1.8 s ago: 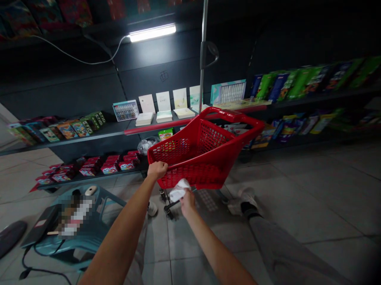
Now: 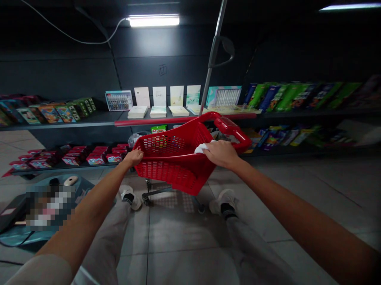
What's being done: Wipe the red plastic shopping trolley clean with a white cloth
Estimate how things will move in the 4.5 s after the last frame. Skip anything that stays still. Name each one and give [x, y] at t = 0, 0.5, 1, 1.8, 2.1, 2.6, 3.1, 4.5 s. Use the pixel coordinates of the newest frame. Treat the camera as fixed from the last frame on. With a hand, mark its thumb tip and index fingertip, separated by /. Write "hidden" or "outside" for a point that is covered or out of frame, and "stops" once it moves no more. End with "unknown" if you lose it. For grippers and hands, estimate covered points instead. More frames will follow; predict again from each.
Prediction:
red plastic shopping trolley: [183, 154] [179, 154] [177, 155] [175, 160] [178, 159] [178, 157] [176, 159] [177, 169]
white cloth: [202, 148] [192, 148] [189, 154] [201, 168] [205, 160] [212, 143] [212, 143] [214, 159]
left hand: [142, 154]/[143, 158] [168, 151]/[171, 151] [179, 155]/[178, 160] [163, 155]/[165, 163] [161, 152]/[160, 160] [160, 153]/[156, 158] [151, 154]/[151, 161] [171, 173]/[162, 182]
right hand: [203, 149]/[205, 149] [191, 150]/[195, 152] [189, 161]/[187, 154] [203, 188]/[190, 170] [215, 180]/[199, 165] [222, 150]/[213, 140] [225, 147]/[221, 143] [221, 173]/[214, 161]

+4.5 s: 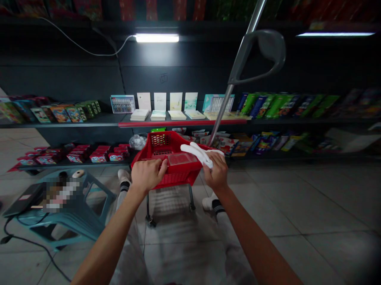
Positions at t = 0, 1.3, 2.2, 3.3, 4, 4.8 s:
white cloth: [200, 154] [209, 122] [151, 159] [165, 144] [191, 159] [207, 157]
left hand: [166, 162]/[159, 171] [129, 145]/[135, 147] [120, 149]/[125, 148] [127, 147]/[129, 153] [124, 142]/[126, 148] [135, 149]/[131, 151]
right hand: [204, 164]/[200, 156] [225, 123]/[216, 118] [155, 157]/[152, 152] [169, 144]/[166, 147] [190, 164]/[186, 154] [205, 161]/[206, 155]

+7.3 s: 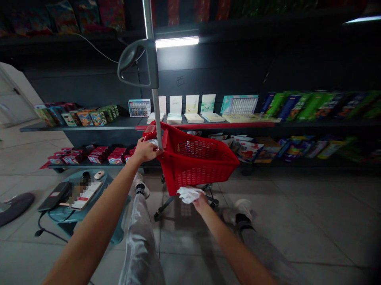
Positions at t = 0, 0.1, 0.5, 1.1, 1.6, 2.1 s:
white cloth: hidden hidden hidden [201, 185] [202, 156] [224, 161]

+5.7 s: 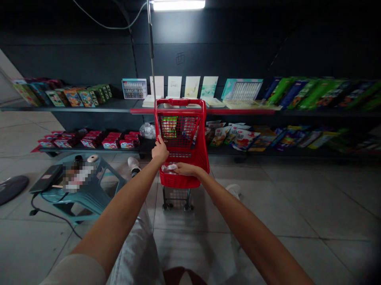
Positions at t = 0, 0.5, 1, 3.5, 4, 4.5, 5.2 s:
white cloth: [170, 168] [187, 169] hidden [212, 194] [230, 184] [198, 169] [191, 176]
right hand: [174, 168]/[170, 170] [185, 172]/[190, 175] unknown

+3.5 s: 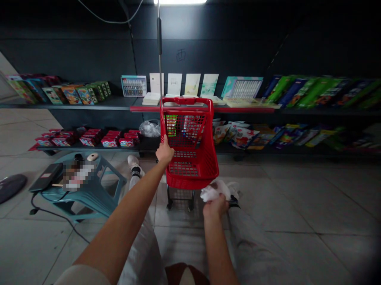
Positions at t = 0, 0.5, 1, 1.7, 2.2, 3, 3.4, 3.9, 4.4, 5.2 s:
red plastic shopping trolley: [188, 146] [188, 147] [186, 147] [182, 150] [191, 148] [200, 146] [199, 147] [201, 146] [202, 144] [205, 141]
white cloth: [214, 192] [234, 182] [201, 167] [193, 174] [187, 180] [184, 173] [211, 147] [202, 148] [205, 146] [210, 142]
left hand: [169, 149]/[164, 134] [169, 150]/[164, 134] [165, 149]/[162, 134] [159, 148]/[158, 135] [166, 140]/[168, 139] [172, 170]/[174, 173] [161, 163]/[165, 164] [190, 158]/[184, 165] [189, 164]/[183, 165] [187, 149]/[178, 159]
right hand: [219, 192]/[215, 186] [231, 186]/[232, 178] [195, 175]/[199, 178] [187, 181]/[193, 186] [187, 183]/[191, 185] [185, 174]/[188, 176] [211, 147]/[215, 149] [201, 148]/[206, 151] unknown

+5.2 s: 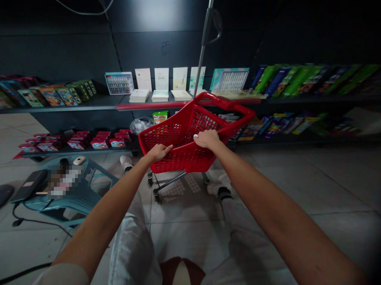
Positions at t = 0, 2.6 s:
white cloth: [196, 137] [165, 159]
left hand: [173, 146]/[166, 157] [159, 148]/[158, 154]
right hand: [195, 136]/[201, 138] [164, 164]/[160, 163]

